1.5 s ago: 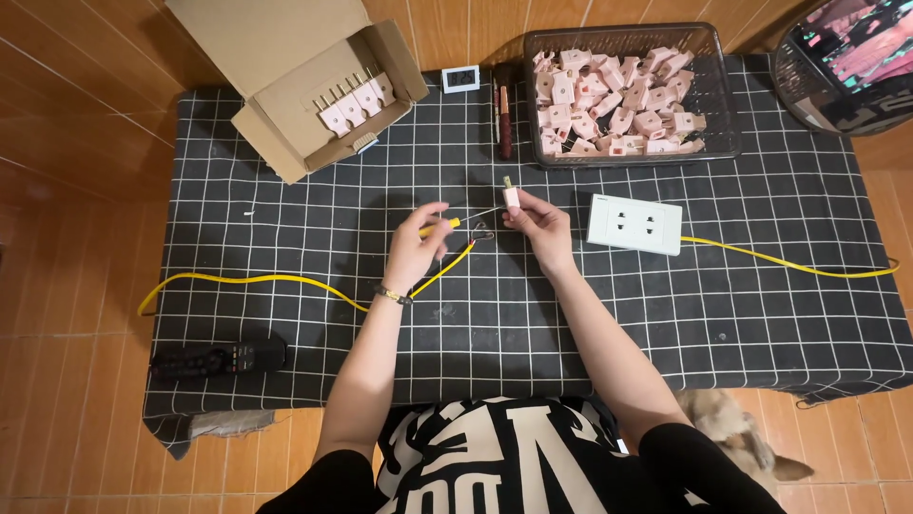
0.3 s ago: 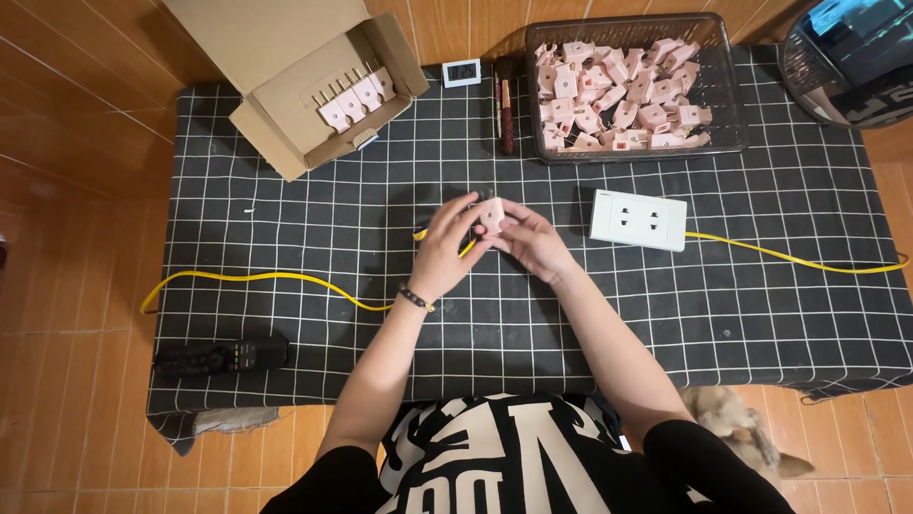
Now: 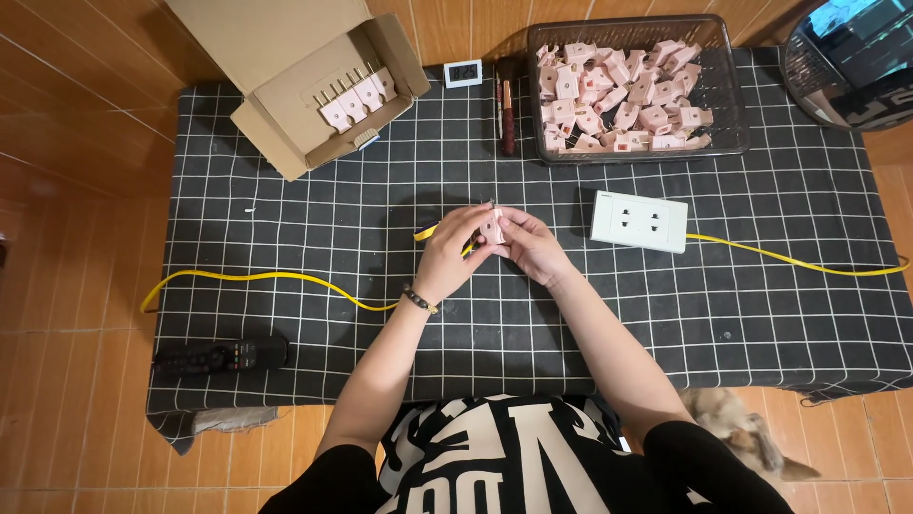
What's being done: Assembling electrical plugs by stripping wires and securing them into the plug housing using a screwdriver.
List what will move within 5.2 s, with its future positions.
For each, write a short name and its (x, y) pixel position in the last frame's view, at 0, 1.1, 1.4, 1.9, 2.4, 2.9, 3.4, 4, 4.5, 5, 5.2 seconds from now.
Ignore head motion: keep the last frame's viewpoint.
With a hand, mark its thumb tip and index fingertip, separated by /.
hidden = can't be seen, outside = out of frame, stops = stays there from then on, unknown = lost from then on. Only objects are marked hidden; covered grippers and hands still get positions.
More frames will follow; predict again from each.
yellow-handled screwdriver: (428, 233) (460, 215) (468, 223) (465, 219) (464, 223) (461, 223) (463, 221) (472, 225) (471, 223) stops
pink plug cover half: (491, 227) (529, 197) (524, 200) stops
pink plug base half: (495, 228) (530, 199) stops
left hand: (498, 244)/(495, 212) (456, 223)/(458, 205) (464, 232)/(467, 218) (457, 226)/(464, 212) (454, 226)/(462, 218) (444, 215)/(452, 218) (455, 224)/(456, 217) (472, 233)/(469, 222) (468, 229)/(465, 219) (457, 221)/(458, 215) (463, 227)/(462, 207)
right hand: (499, 219)/(486, 208) (542, 188)/(526, 190) (536, 192)/(522, 192) (529, 196)/(518, 183) (524, 198)/(518, 182) (518, 198)/(515, 180) (537, 188)/(522, 183) (535, 190)/(518, 188) (533, 189)/(516, 186) stops

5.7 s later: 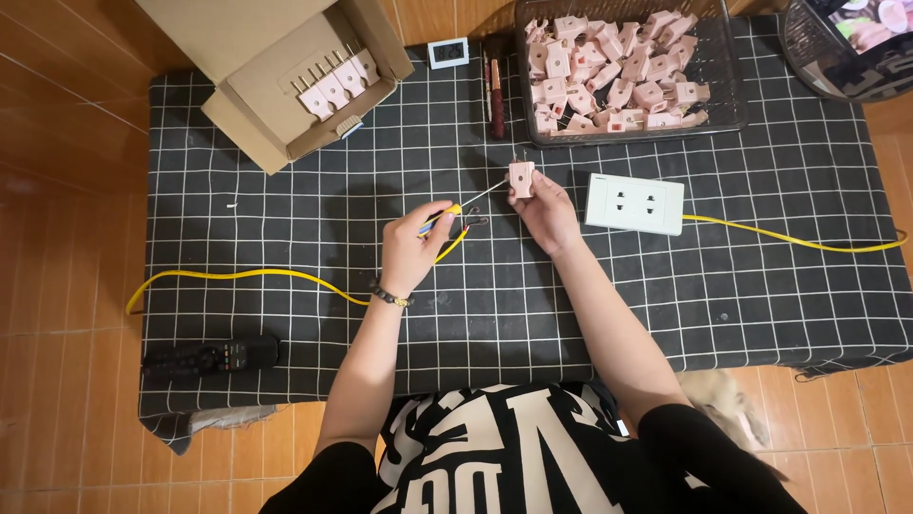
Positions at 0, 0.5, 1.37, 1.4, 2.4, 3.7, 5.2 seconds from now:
yellow-handled screwdriver: (458, 208) (458, 208) (462, 205) (462, 205) (454, 210) (445, 225) (423, 207)
pink plug cover half: (521, 178) (520, 183) (516, 184) (516, 184) (510, 185) (502, 195) (502, 205)
pink plug base half: (524, 181) (522, 186) (521, 187) (521, 187) (516, 184) (507, 196) (527, 187)
left hand: (451, 215)/(453, 203) (454, 218)/(461, 207) (459, 224)/(470, 217) (460, 224)/(470, 217) (449, 212)/(454, 198) (429, 203)/(432, 205) (475, 225)/(473, 209)
right hand: (533, 171)/(516, 165) (533, 175)/(511, 163) (530, 175)/(511, 170) (530, 174)/(511, 170) (520, 181)/(513, 164) (493, 203)/(510, 170) (528, 189)/(524, 165)

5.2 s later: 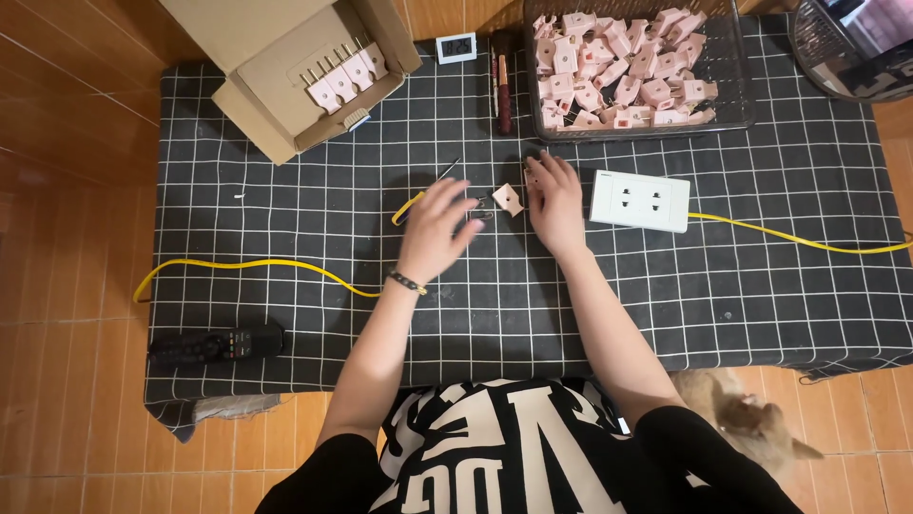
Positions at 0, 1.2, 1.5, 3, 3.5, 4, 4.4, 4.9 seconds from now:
yellow-handled screwdriver: (424, 194) (424, 194) (424, 194) (424, 194) (451, 204) (455, 204) (448, 202) (448, 209)
yellow electrical cable: (295, 263) (287, 286) stops
left hand: (480, 219)/(477, 203) (481, 218)/(483, 204) (501, 222)/(506, 205) (449, 204)/(452, 189) (436, 201)/(446, 194) (455, 216)/(462, 203) (445, 213)/(457, 200) (437, 202)/(444, 206)
right hand: (533, 185)/(529, 160) (554, 169)/(551, 159) (532, 175)/(529, 164) (512, 190)/(506, 187) (536, 176)/(528, 171) (524, 184)/(517, 179) (514, 192)/(510, 193) (511, 195)/(507, 196)

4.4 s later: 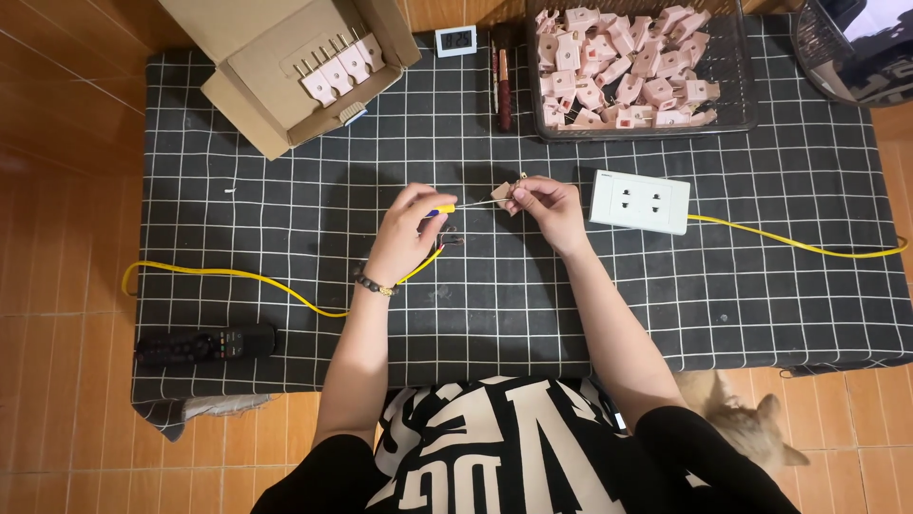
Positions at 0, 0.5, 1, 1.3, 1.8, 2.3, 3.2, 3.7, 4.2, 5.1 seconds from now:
yellow-handled screwdriver: (454, 208) (451, 214) (457, 210) (458, 211) (455, 218) (442, 214) (436, 208) (449, 206) (460, 215) (484, 245)
brass plug pin: (518, 183) (518, 183) (518, 185) (518, 183) (517, 184) hidden hidden (429, 179) stops
brass plug pin: hidden hidden hidden hidden hidden (525, 180) hidden hidden (526, 182) (491, 214)
left hand: (443, 212)/(455, 199) (435, 201)/(441, 205) (444, 211)/(453, 192) (445, 209)/(453, 193) (445, 204)/(449, 218) (458, 211)/(452, 193) (444, 202)/(420, 175) (447, 210)/(421, 168) (464, 214)/(453, 182) (490, 225)/(483, 219)
right hand: (513, 191)/(508, 192) (509, 194)/(505, 195) (518, 186)/(512, 187) (518, 186)/(514, 186) (515, 186)/(512, 186) (498, 196)/(495, 200) (515, 189)/(518, 180) (530, 181)/(532, 180) (528, 180)/(525, 178) (494, 201)/(492, 205)

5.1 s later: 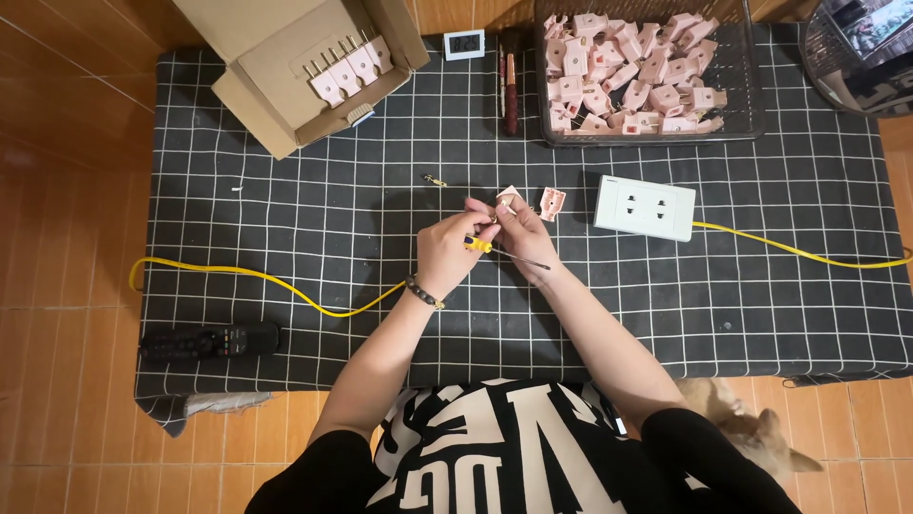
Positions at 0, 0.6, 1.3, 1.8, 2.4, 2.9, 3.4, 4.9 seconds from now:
yellow-handled screwdriver: (491, 248) (460, 230) (437, 185) (439, 185) (486, 194) (434, 205) (469, 201) (461, 209)
brass plug pin: (496, 217) (493, 213) (531, 183) (531, 183) (529, 185) (531, 184) (529, 185) (525, 192)
left hand: (494, 228)/(487, 221) (487, 217)/(487, 205) (438, 197)/(431, 182) (438, 198)/(435, 181) (475, 218)/(483, 196) (445, 200)/(442, 195) (457, 216)/(462, 200) (452, 209)/(449, 202)
right hand: (499, 204)/(497, 208) (499, 207)/(490, 201) (534, 182)/(526, 177) (533, 181)/(526, 177) (532, 184)/(525, 178) (533, 183)/(525, 180) (531, 184)/(523, 180) (526, 189)/(518, 188)

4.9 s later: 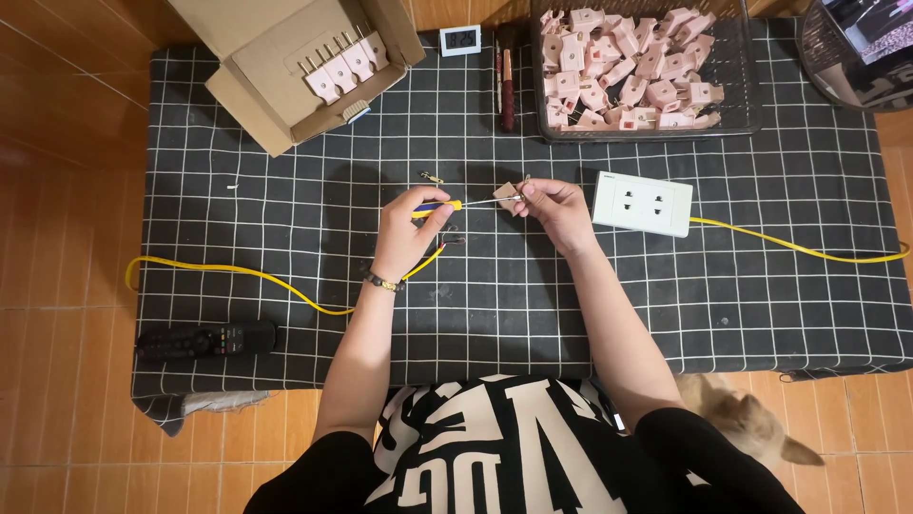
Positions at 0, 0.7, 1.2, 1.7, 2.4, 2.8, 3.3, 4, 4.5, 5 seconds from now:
yellow-handled screwdriver: (459, 204) (463, 211) (461, 211) (459, 208) (457, 211) (457, 210) (379, 178) (387, 185) stops
brass plug pin: (524, 187) (523, 189) (521, 192) (517, 190) (514, 190) (517, 190) (522, 180) (519, 189) (500, 199) (487, 209)
yellow electrical cable: (284, 283) (284, 283) (284, 283) (284, 283) (284, 283) (284, 283) (284, 283) (279, 287) (276, 251) (278, 250)
left hand: (450, 204)/(447, 197) (452, 216)/(454, 210) (451, 218)/(454, 210) (449, 211)/(457, 198) (443, 200)/(450, 208) (455, 211)/(456, 198) (378, 185)/(372, 178) (439, 250)/(430, 249) (461, 209)/(459, 205) (472, 214)/(473, 216)
right hand: (524, 185)/(517, 183) (525, 186)/(517, 186) (522, 190)/(518, 189) (516, 190)/(512, 189) (514, 191)/(511, 191) (515, 191)/(512, 190) (522, 180)/(517, 178) (526, 180)/(525, 179) (509, 192)/(507, 192) (495, 203)/(494, 198)

